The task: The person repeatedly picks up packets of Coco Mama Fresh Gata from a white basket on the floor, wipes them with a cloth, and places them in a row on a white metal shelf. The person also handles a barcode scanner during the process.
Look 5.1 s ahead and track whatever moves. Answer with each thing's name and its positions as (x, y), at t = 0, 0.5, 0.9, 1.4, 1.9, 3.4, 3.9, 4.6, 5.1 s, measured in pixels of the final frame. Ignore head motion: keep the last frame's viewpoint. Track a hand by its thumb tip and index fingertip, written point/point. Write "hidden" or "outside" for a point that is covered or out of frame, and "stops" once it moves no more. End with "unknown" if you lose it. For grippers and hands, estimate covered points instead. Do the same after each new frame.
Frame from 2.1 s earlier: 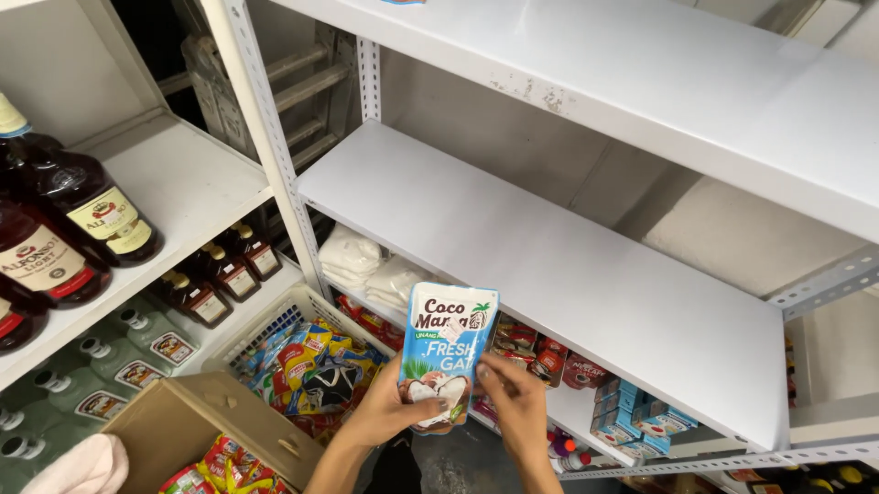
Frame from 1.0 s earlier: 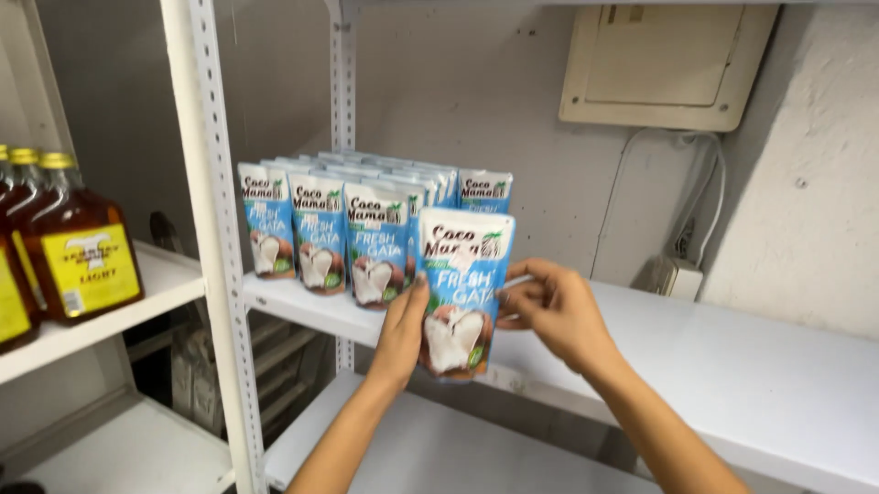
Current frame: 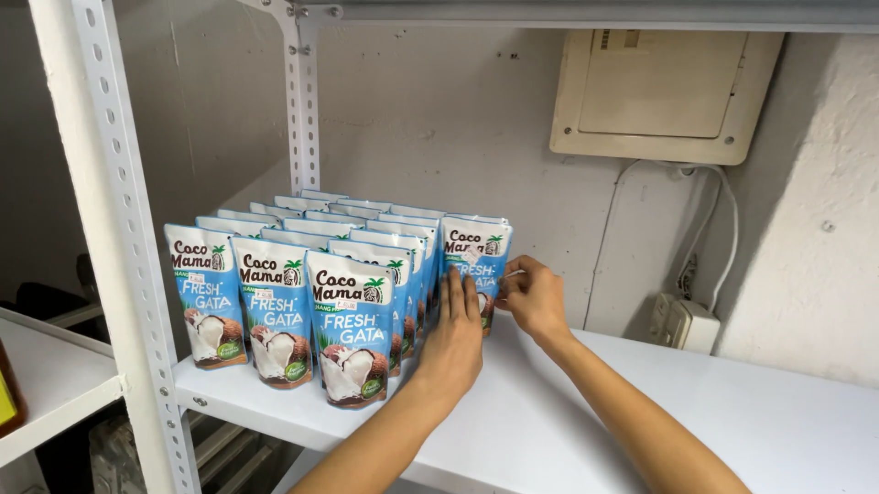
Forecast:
left hand: (471, 332)/(463, 274) (479, 350)/(461, 293) (483, 348)/(455, 300) (487, 350)/(460, 308) (486, 350)/(457, 304) (492, 353)/(451, 307) (466, 394)/(464, 365) outside outside
right hand: (505, 279)/(502, 275) (508, 275)/(506, 271) (497, 306)/(496, 294) (504, 302)/(494, 298) (505, 301)/(498, 292) (488, 325)/(495, 307) (498, 420)/(497, 385) outside outside

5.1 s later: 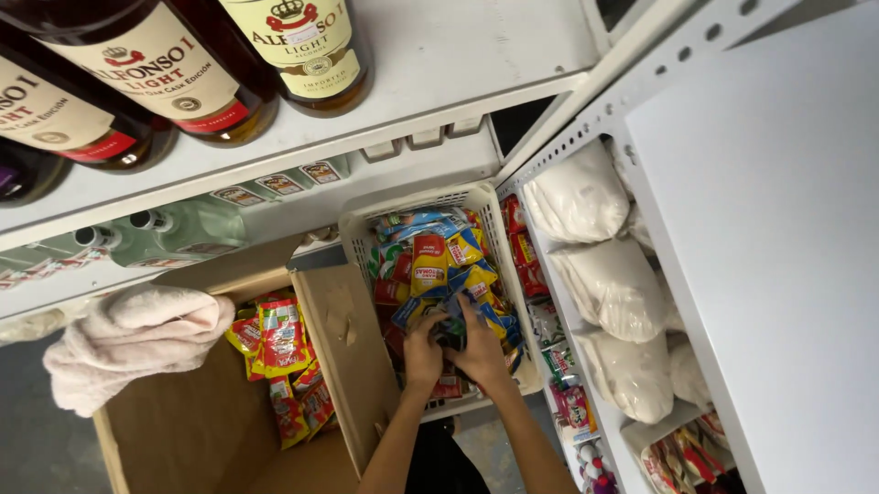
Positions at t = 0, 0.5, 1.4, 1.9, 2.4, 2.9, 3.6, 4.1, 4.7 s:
blue Coco Mama Fresh Gata pouch: hidden hidden (477, 256) outside outside outside outside outside outside
black, purple and white patterned cloth: (449, 328) (459, 315) (499, 407) outside outside outside outside outside outside
left hand: (428, 339)/(441, 311) (408, 243)/(414, 218) (450, 274)/(458, 267) outside outside outside outside outside outside
right hand: (443, 347)/(460, 293) (473, 309)/(478, 293) (538, 392)/(543, 369) outside/(573, 468) outside outside outside outside outside

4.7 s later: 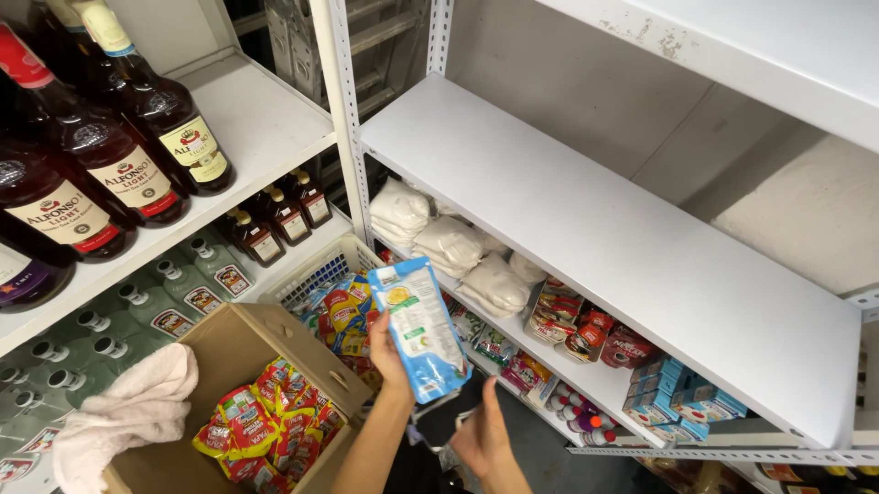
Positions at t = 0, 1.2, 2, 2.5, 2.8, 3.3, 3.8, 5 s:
blue Coco Mama Fresh Gata pouch: (419, 329) (425, 378) (380, 348) (320, 364) (359, 346) (419, 329) (449, 333) (445, 336)
black, purple and white patterned cloth: (439, 423) (470, 326) (379, 410) (396, 339) (389, 339) (378, 340) stops
left hand: (384, 315)/(412, 301) (397, 330)/(431, 332) (347, 340)/(380, 330) (287, 348)/(315, 328) (334, 323)/(342, 297) (424, 345)/(397, 302) (440, 333)/(447, 329) (450, 346)/(440, 328)
right hand: (489, 377)/(459, 367) (462, 357)/(467, 314) (381, 439)/(364, 414) (397, 360)/(396, 317) (380, 358)/(373, 352) (429, 343)/(425, 331) (464, 352)/(464, 318) (486, 353)/(476, 330)

